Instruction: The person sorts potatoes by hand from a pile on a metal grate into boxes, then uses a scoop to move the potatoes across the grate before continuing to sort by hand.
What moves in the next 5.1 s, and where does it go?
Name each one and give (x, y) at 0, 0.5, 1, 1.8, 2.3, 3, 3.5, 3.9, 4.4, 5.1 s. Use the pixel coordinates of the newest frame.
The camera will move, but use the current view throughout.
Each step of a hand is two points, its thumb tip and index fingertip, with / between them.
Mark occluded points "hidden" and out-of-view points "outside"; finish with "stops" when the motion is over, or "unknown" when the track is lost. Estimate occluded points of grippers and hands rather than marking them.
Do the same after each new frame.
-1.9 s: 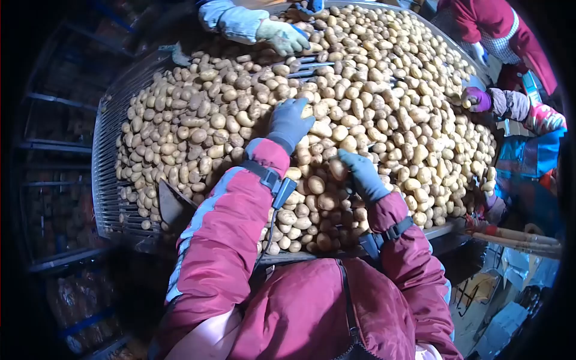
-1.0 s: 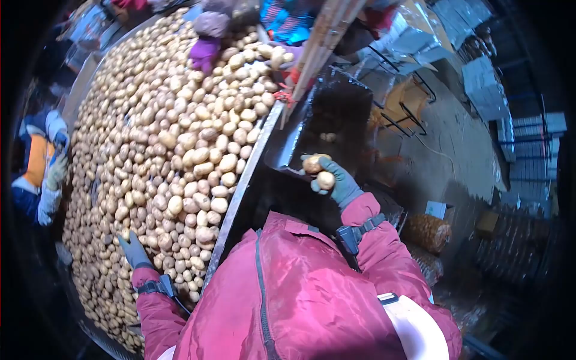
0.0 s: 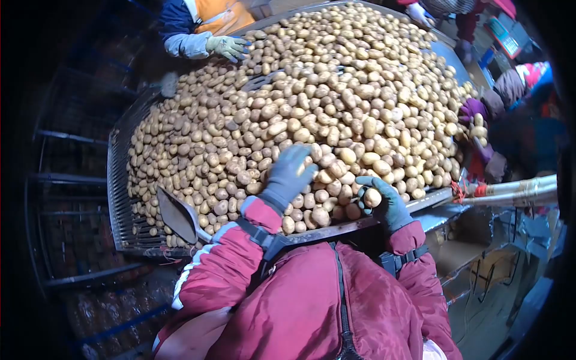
round pale potato: (372, 197) (333, 194) (337, 197) (317, 199) (306, 200) (297, 204) (299, 202) (308, 203) (298, 203) (300, 192)
blemished brown potato: hidden hidden hidden (311, 182) (302, 181) (293, 185) (297, 183) (303, 185) (295, 184) (308, 170)
pale oval potato: hidden hidden hidden hidden hidden hidden hidden hidden (219, 131) (276, 164)
left hand: (315, 169)/(312, 151) (319, 146)/(315, 127) (283, 117)/(276, 105) (242, 129)/(233, 121) (218, 150)/(206, 142) (221, 125)/(216, 118) (232, 129)/(228, 126) (220, 145)/(214, 139) (223, 135)/(215, 125) (271, 169)/(279, 154)
right hand: (378, 178)/(362, 182) (343, 187)/(330, 186) (343, 179)/(327, 190) (318, 172)/(303, 176) (306, 178)/(297, 179) (294, 187)/(288, 184) (298, 186)/(291, 182) (308, 182)/(298, 183) (299, 182)/(289, 185) (310, 171)/(301, 166)

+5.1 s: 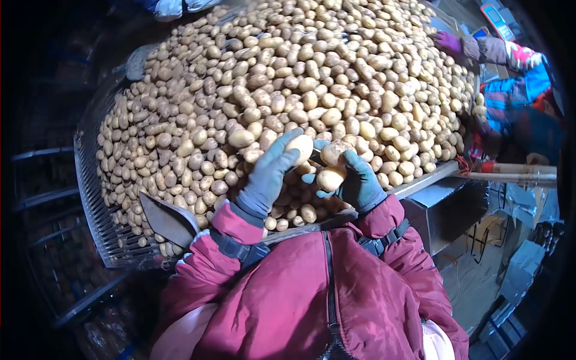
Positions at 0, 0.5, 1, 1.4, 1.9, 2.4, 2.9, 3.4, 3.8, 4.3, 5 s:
round pale potato: (330, 179) (398, 210) (452, 241) hidden hidden hidden hidden hidden hidden hidden hidden
blemished brown potato: (337, 153) (409, 191) (465, 237) hidden hidden hidden hidden hidden hidden hidden hidden
pale oval potato: (300, 148) (381, 186) (457, 227) hidden hidden hidden hidden hidden hidden hidden hidden
yellow potato: hidden hidden hidden hidden (242, 136) (200, 138) (196, 147) (288, 179) (329, 190) (442, 199) hidden
left hand: (296, 156)/(300, 136) (370, 200)/(374, 174) (349, 179)/(354, 158) (365, 197)/(365, 176) (251, 138)/(236, 125) (212, 143)/(199, 136) (209, 151)/(196, 145) (295, 186)/(291, 169) (337, 205)/(330, 181) (290, 169)/(288, 146) (288, 154)/(286, 142)
right hand: (346, 155)/(323, 147) (415, 192)/(393, 178) (472, 236)/(464, 225) (469, 205)/(463, 196) (377, 188)/(363, 189) (326, 191)/(315, 195) (314, 192)/(305, 190) (327, 184)/(318, 184) (339, 192)/(322, 195) (453, 193)/(442, 189) (411, 158)/(400, 153)

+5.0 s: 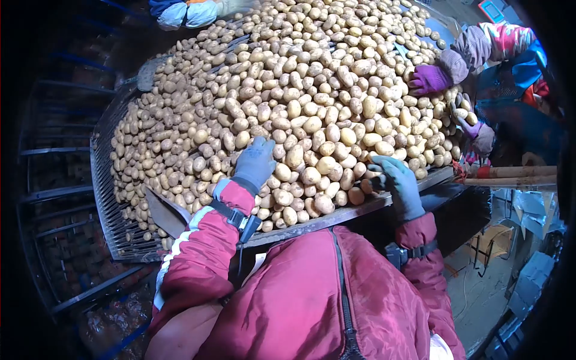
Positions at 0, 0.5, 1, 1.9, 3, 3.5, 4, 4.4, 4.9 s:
small pale potato: hidden (259, 166) (272, 164) (338, 176) hidden (366, 210) (400, 220) (446, 277) (414, 303)
round tan potato: hidden hidden (381, 122) (414, 190) hidden hidden hidden hidden hidden
left hand: (272, 160)/(270, 148) (265, 169)/(262, 158) (265, 156)/(281, 156) (341, 188)/(346, 172) (325, 175)/(328, 165) (305, 164)/(299, 147) (263, 171)/(251, 157) (263, 169)/(252, 152) (261, 168)/(250, 152)
right hand: (388, 163)/(379, 158) (333, 121)/(341, 103) (374, 129)/(380, 112) (421, 189)/(409, 163) (348, 178)/(334, 179) (365, 193)/(353, 193) (400, 201)/(388, 202) (454, 267)/(451, 261) (423, 298)/(423, 294)

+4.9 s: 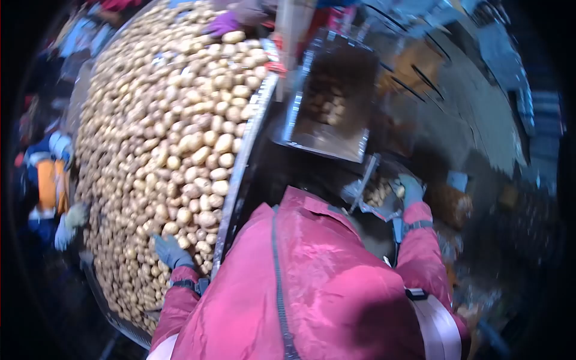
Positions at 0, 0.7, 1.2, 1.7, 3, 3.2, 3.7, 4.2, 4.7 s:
white plastic scoop: (171, 315) (171, 315) (176, 289) (167, 289) (178, 344) (179, 347) (175, 347) (154, 316) (114, 259)
left hand: (167, 236)/(153, 234) (164, 274)/(150, 275) (183, 309)/(179, 311) (170, 312)/(165, 312) (175, 357)/(176, 358) (174, 357)/(175, 355) (177, 346)/(177, 336) (152, 314)/(153, 303) (110, 278)/(107, 272)
right hand: (402, 178)/(400, 175) (197, 237)/(200, 235) (187, 304)/(180, 294) (189, 298)/(189, 294) (210, 338)/(209, 339) (203, 339)/(201, 337) outside (170, 328)/(170, 324) (148, 273)/(153, 270)

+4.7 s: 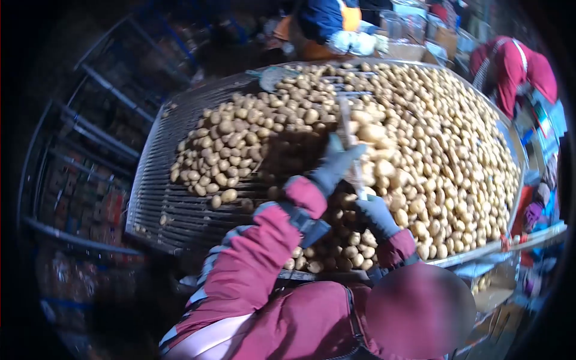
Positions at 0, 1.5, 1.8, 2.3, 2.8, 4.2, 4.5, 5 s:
white plastic scoop: (350, 146) (195, 165) (230, 148) (313, 113) (186, 150) (227, 134) (231, 129) (301, 96)
left hand: (365, 151)/(348, 138) (211, 176)/(217, 175) (244, 160)/(246, 157) (327, 138)/(314, 133) (207, 178)/(208, 179) (251, 158)/(251, 166) (257, 158)/(256, 167) (313, 137)/(312, 144)
right hand: (352, 199)/(351, 204) (209, 200)/(215, 200) (244, 191)/(248, 189) (314, 171)/(315, 175) (241, 200)/(247, 195) (340, 229)/(339, 225) (353, 233)/(349, 229) (382, 241)/(377, 236)

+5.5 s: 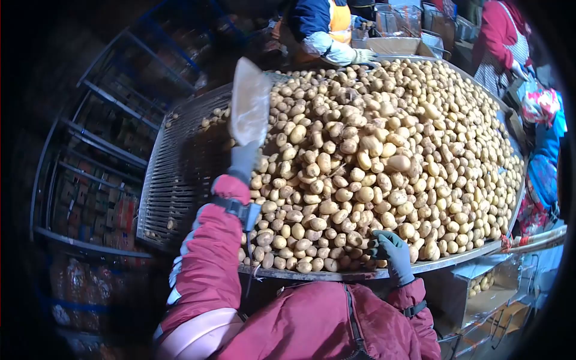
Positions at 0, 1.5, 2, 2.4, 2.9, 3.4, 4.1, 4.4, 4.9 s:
white plastic scoop: (249, 103) (271, 115) (217, 208) (219, 214) stops
large yellow potato: hidden hidden hidden hidden (432, 192) (416, 187) (459, 173) hidden hidden
left hand: (255, 143)/(256, 150) (275, 157)/(277, 166) (228, 238)/(217, 233) (290, 214)/(275, 206) (369, 201)/(340, 180) (381, 209)/(372, 182) (454, 175)/(447, 164) (429, 173)/(423, 163) (398, 189)/(396, 182)
right hand: (381, 237)/(376, 233) (345, 242)/(343, 238) (375, 242)/(369, 242) (421, 246)/(414, 245) (439, 215)/(436, 210) (417, 195)/(424, 182) (459, 180)/(457, 173) (462, 148)/(459, 142) (450, 130)/(449, 122)

